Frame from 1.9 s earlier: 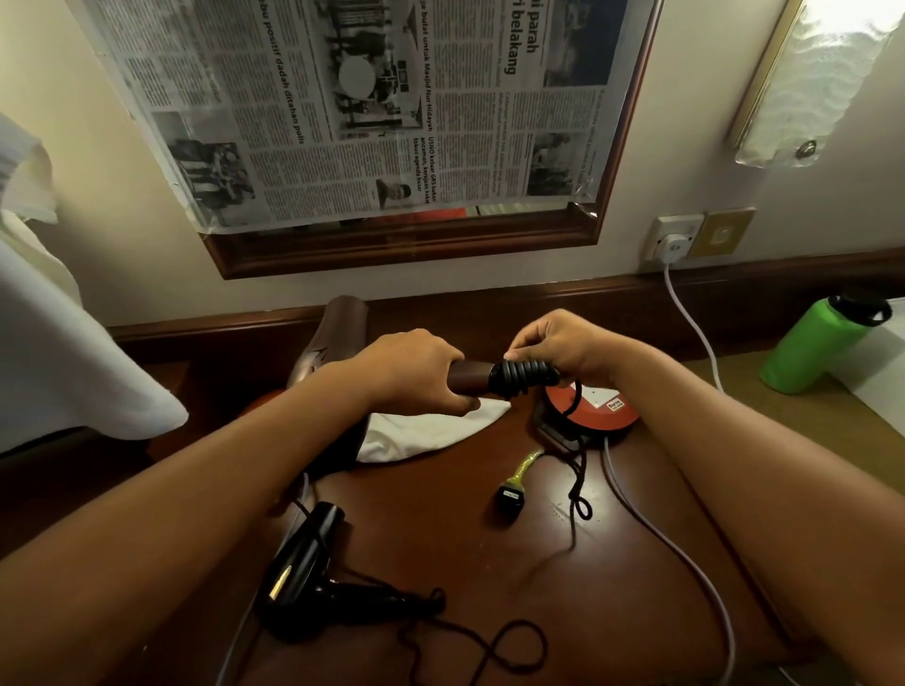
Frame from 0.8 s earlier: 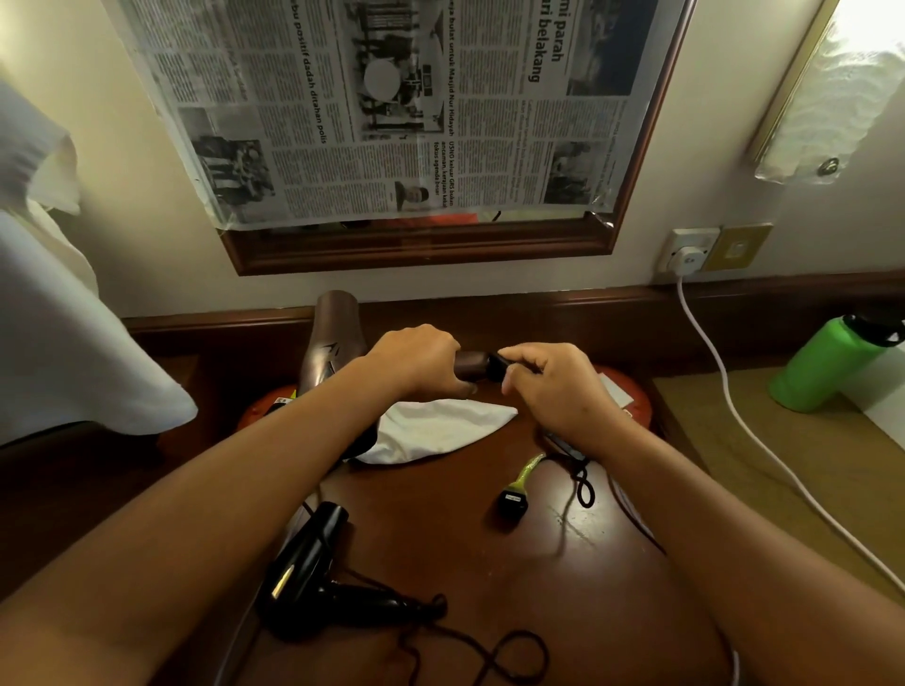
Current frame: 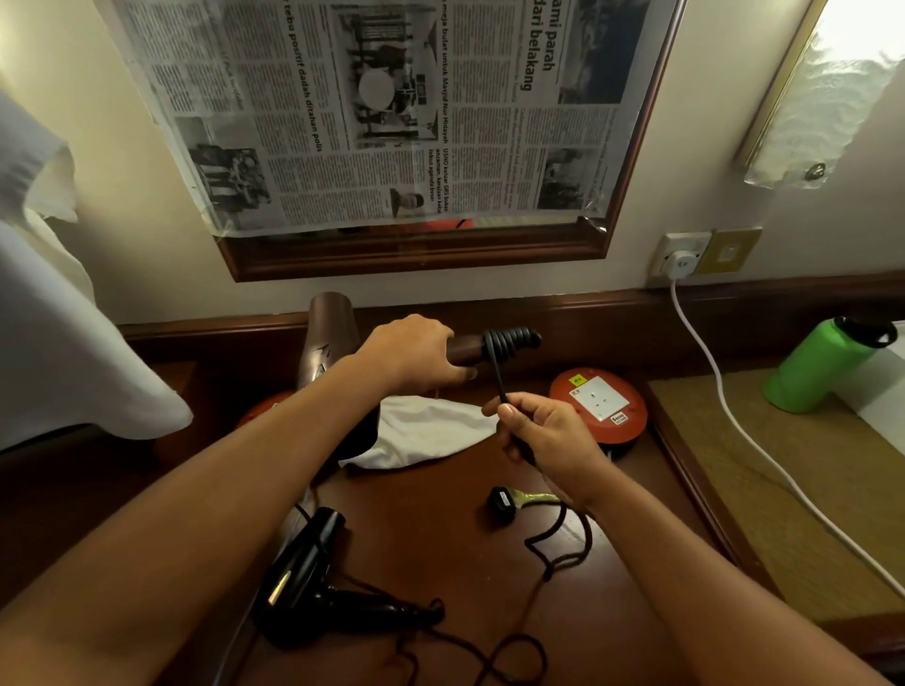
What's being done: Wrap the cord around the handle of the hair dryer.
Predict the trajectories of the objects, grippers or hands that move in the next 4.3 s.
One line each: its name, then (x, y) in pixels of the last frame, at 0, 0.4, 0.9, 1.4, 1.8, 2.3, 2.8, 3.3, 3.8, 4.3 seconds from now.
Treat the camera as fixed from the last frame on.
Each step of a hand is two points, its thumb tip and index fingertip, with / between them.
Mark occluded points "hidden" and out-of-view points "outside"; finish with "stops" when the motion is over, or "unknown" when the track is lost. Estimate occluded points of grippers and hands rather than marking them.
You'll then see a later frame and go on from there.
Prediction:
bronze hair dryer: (330, 356) (331, 356) (338, 350) (343, 354) (347, 360) (346, 370) (338, 372) (339, 372) (344, 372) (376, 366)
left hand: (477, 371)/(447, 358) (480, 368)/(449, 356) (488, 377)/(459, 367) (490, 397)/(472, 377) (481, 407)/(475, 384) (471, 404)/(460, 387) (464, 395)/(449, 377) (469, 390)/(455, 372) (478, 397)/(463, 379) (518, 394)/(502, 379)
right hand: (500, 406)/(483, 413) (505, 398)/(491, 437) (508, 398)/(506, 434) (531, 366)/(518, 376) (508, 352)/(514, 362) (512, 364)/(504, 380) (503, 389)/(503, 401) (498, 421)/(493, 436) (509, 428)/(506, 468) (548, 415)/(572, 464)

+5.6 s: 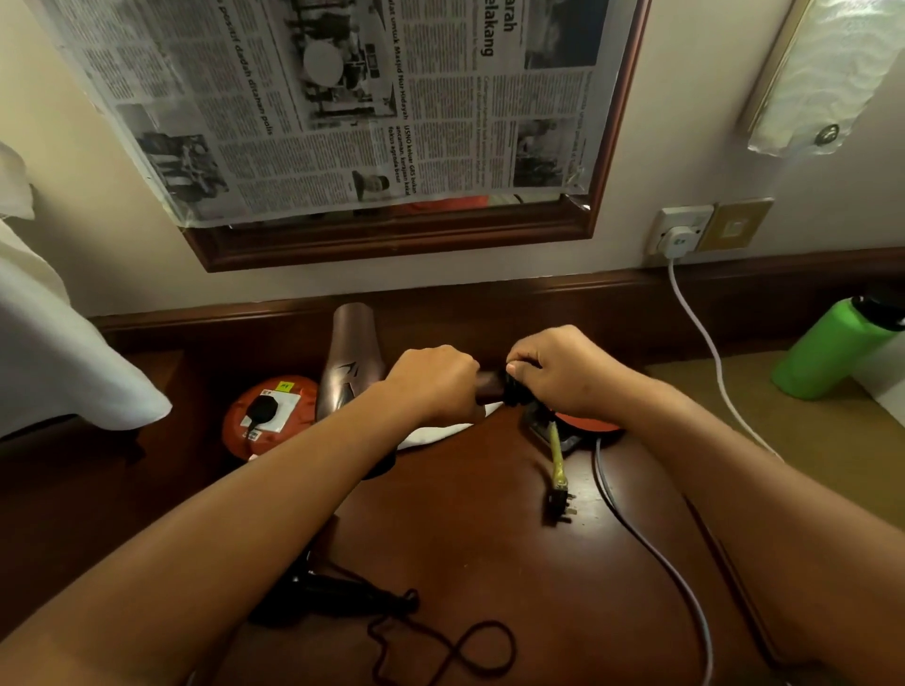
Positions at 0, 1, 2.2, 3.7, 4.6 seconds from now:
bronze hair dryer: (351, 379) (357, 361) (348, 361) (411, 381) (389, 414)
left hand: (477, 402)/(465, 389) (482, 378)/(470, 361) (489, 400)/(479, 376) (417, 365)/(388, 316) (403, 416)/(352, 371)
right hand: (510, 360)/(508, 379) (511, 374)/(516, 413) (539, 399)/(529, 398) (532, 438)/(532, 386) (507, 432)/(501, 391)

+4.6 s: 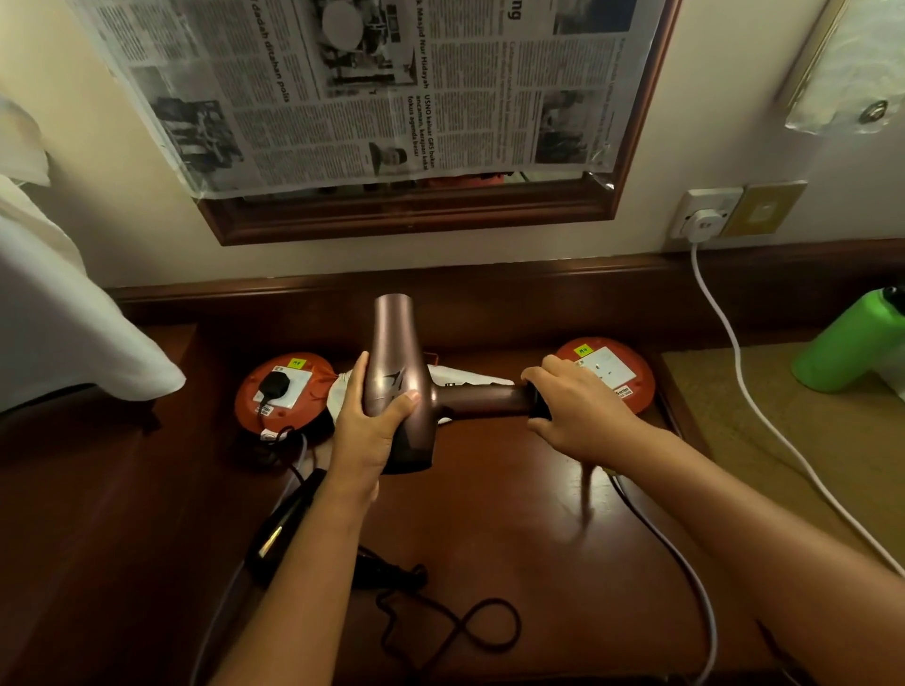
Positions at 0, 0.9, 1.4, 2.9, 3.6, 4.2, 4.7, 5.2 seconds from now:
bronze hair dryer: (403, 392) (401, 383) (407, 368) (408, 390) (402, 390) (389, 375) (396, 373) (402, 382)
left hand: (417, 393)/(367, 348) (410, 381)/(355, 341) (410, 363)/(357, 331) (410, 381)/(382, 341) (417, 383)/(371, 340) (404, 372)/(344, 330) (405, 366)/(345, 329) (408, 373)/(354, 338)
right hand: (522, 413)/(516, 372) (534, 394)/(530, 402) (541, 395)/(537, 430) (541, 370)/(540, 374) (540, 370)/(533, 380) (535, 382)/(525, 387) (530, 409)/(514, 425) (531, 430)/(523, 457)

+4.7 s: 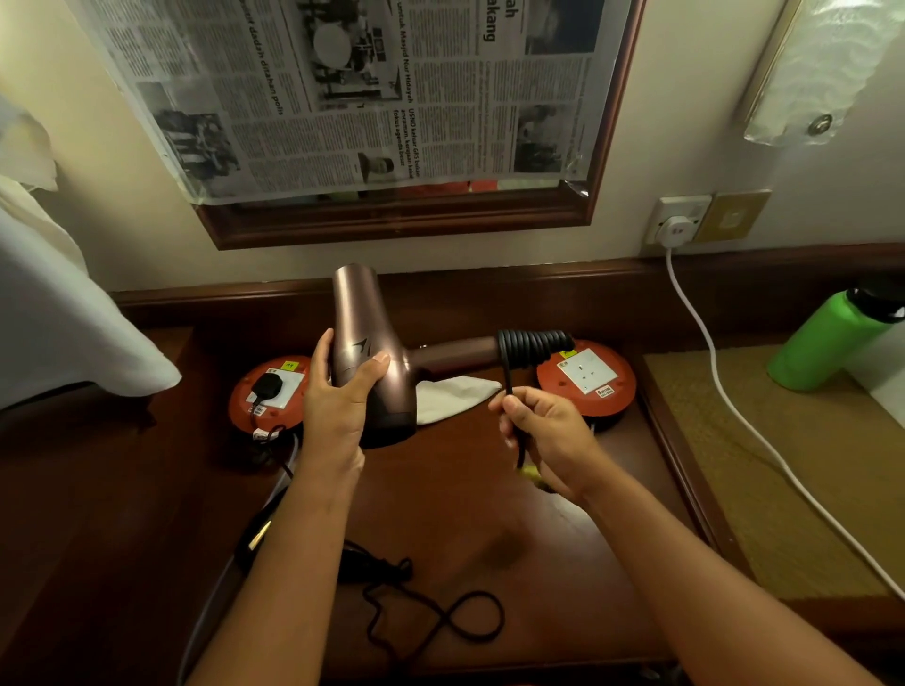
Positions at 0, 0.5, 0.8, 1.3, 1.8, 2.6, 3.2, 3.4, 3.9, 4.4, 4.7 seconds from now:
bronze hair dryer: (379, 364) (383, 373) (382, 373) (386, 382) (394, 379) (407, 381) (419, 381) (418, 378) (420, 386) (423, 415) (435, 451)
left hand: (387, 356)/(332, 323) (390, 363)/(341, 332) (386, 366)/(346, 328) (388, 371)/(356, 328) (405, 375)/(369, 321) (426, 379)/(375, 336) (438, 381)/(387, 340) (436, 377)/(385, 339) (432, 383)/(384, 349) (434, 408)/(398, 381) (444, 439)/(411, 415)
right hand: (505, 398)/(490, 412) (507, 418)/(499, 443) (506, 414)/(523, 437) (530, 401)/(522, 413) (517, 389)/(520, 392) (533, 384)/(517, 375) (528, 404)/(531, 391) (527, 396)/(531, 384) (521, 403)/(546, 383) (519, 432)/(529, 387) (525, 469)/(533, 433)

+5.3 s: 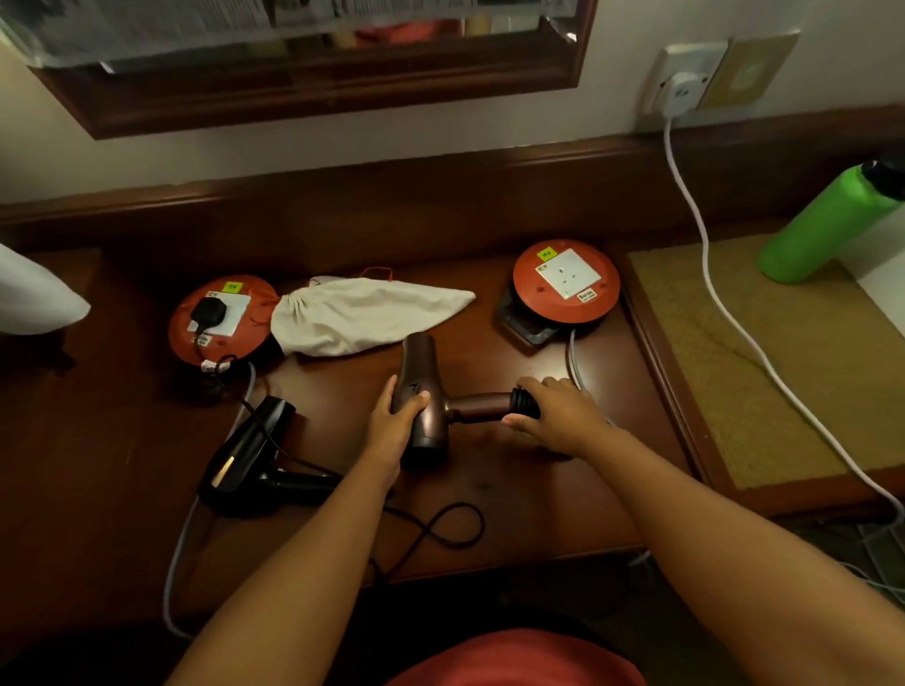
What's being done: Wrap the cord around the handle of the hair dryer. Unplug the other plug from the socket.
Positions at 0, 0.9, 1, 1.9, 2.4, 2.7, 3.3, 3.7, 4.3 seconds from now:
bronze hair dryer: (426, 405) (412, 403) (412, 403) (414, 399) (412, 396) (409, 380) stops
left hand: (427, 394)/(394, 374) (420, 395)/(384, 373) (421, 395)/(383, 374) (425, 400)/(395, 366) (402, 401)/(384, 374) (352, 398)/(335, 375) (221, 343)/(214, 325) (201, 322)/(194, 302) (210, 319)/(204, 300)
right hand: (503, 417)/(518, 385) (485, 409)/(502, 397) (486, 407)/(502, 398) (504, 394)/(511, 374) (464, 387)/(473, 358) (408, 381)/(419, 352) (253, 330)/(272, 307) (220, 316)/(233, 297) (232, 323)/(234, 303)

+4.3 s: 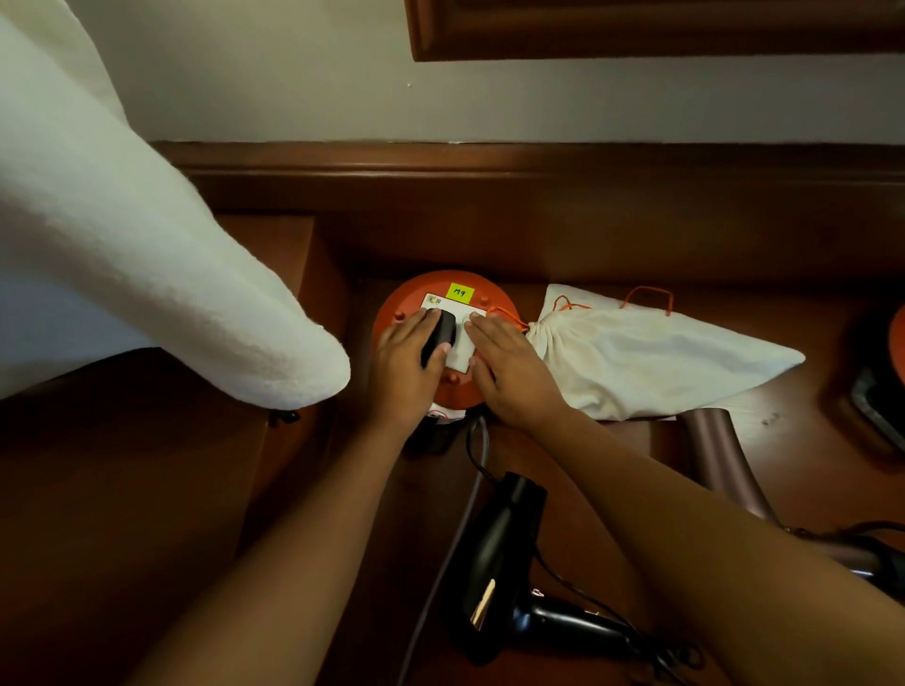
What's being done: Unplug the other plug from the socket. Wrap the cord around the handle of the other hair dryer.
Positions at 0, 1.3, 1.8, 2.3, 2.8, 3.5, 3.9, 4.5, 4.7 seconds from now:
black plug with cord: (440, 331) (441, 330) (439, 330) (438, 332) (438, 331) (438, 326) (477, 327) (719, 492) (781, 609)
left hand: (442, 345)/(431, 313) (440, 345)/(430, 312) (419, 341)/(418, 308) (417, 365)/(416, 316) (417, 368)/(415, 318) (415, 371)/(414, 318) (417, 368)/(416, 319) (549, 545)/(557, 500) (591, 607)/(577, 562)
right hand: (474, 358)/(469, 322) (477, 349)/(471, 323) (470, 344)/(468, 309) (443, 358)/(441, 295) (441, 350)/(441, 304) (438, 351)/(441, 304) (471, 349)/(486, 292) (681, 484)/(708, 499) (750, 593)/(783, 628)

